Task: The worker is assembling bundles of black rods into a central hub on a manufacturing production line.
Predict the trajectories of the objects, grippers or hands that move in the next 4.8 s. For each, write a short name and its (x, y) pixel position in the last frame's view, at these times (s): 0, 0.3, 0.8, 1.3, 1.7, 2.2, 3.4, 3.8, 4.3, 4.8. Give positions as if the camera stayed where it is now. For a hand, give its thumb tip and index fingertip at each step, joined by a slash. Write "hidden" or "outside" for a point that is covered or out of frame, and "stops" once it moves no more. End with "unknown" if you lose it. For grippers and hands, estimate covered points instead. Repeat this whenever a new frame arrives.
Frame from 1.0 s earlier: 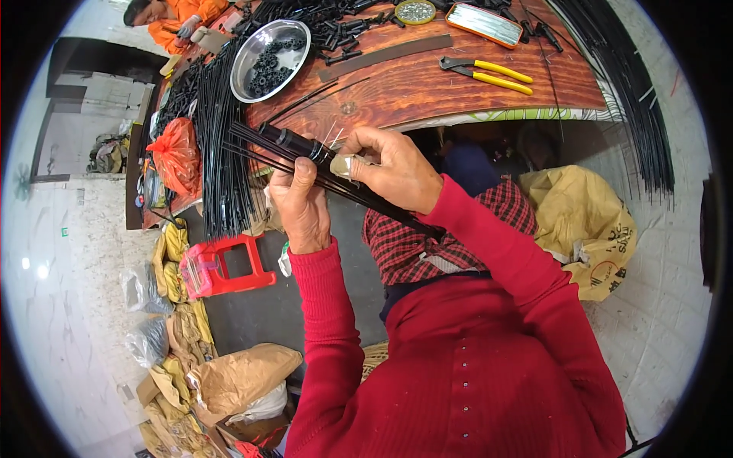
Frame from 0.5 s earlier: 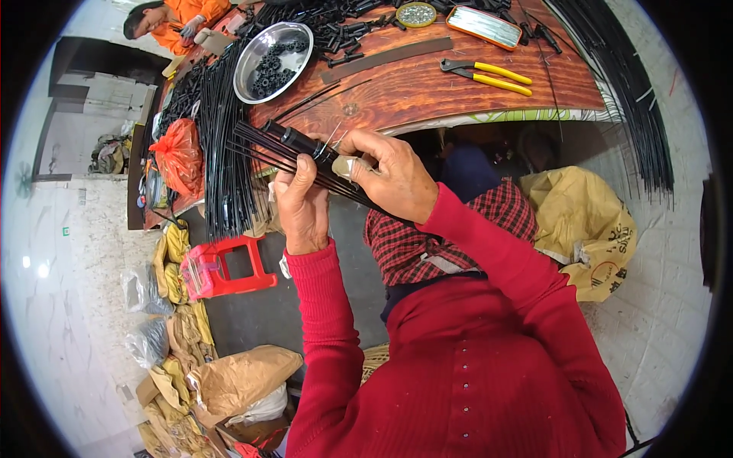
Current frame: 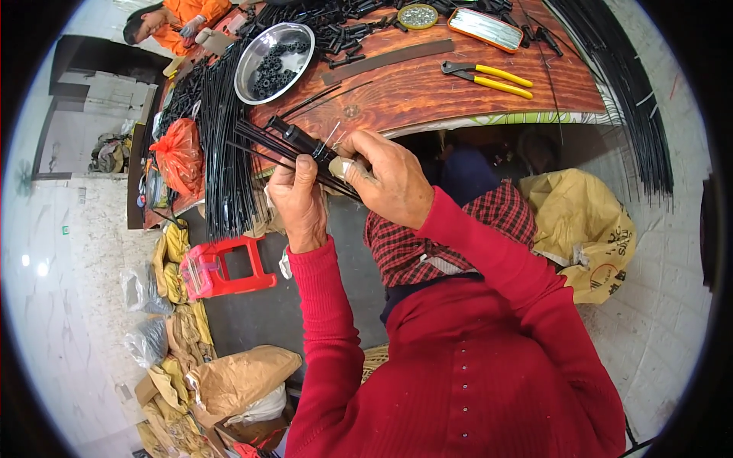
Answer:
black umbrella rib bundle with central hub: (336, 177) (335, 176) (332, 176) (336, 175) (338, 171) (346, 165) (360, 165) stops
left hand: (305, 156)/(304, 140) (299, 154)/(304, 137) (294, 158)/(304, 139) (315, 155)/(310, 130) (326, 153)/(313, 131) (327, 141)/(316, 124) (358, 146)/(334, 119) (363, 142)/(342, 124) (358, 150)/(340, 124) (356, 142)/(344, 116)
right hand: (344, 168)/(349, 154) (339, 169)/(347, 158) (334, 169)/(344, 163) (340, 164)/(350, 158) (345, 166)/(351, 156) (348, 159)/(358, 154) (365, 152)/(368, 140) (372, 154)/(375, 145) (369, 163)/(372, 156) (369, 160)/(374, 151)

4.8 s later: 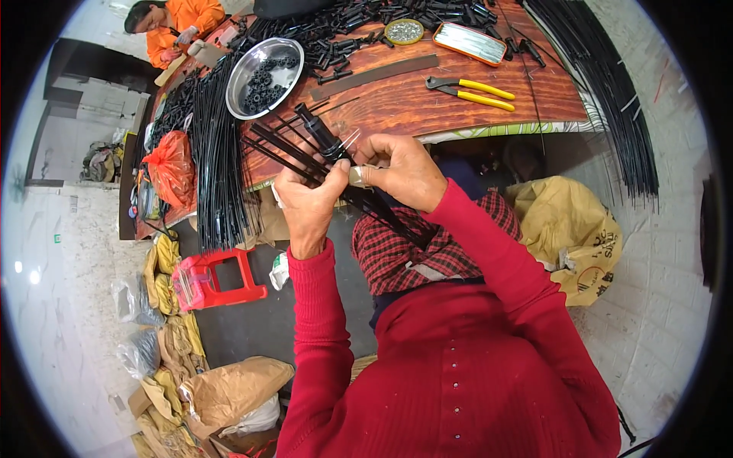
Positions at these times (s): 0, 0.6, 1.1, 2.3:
left hand: (344, 159)/(332, 134) (340, 168)/(323, 141) (330, 163)/(314, 134) (324, 164)/(306, 134)

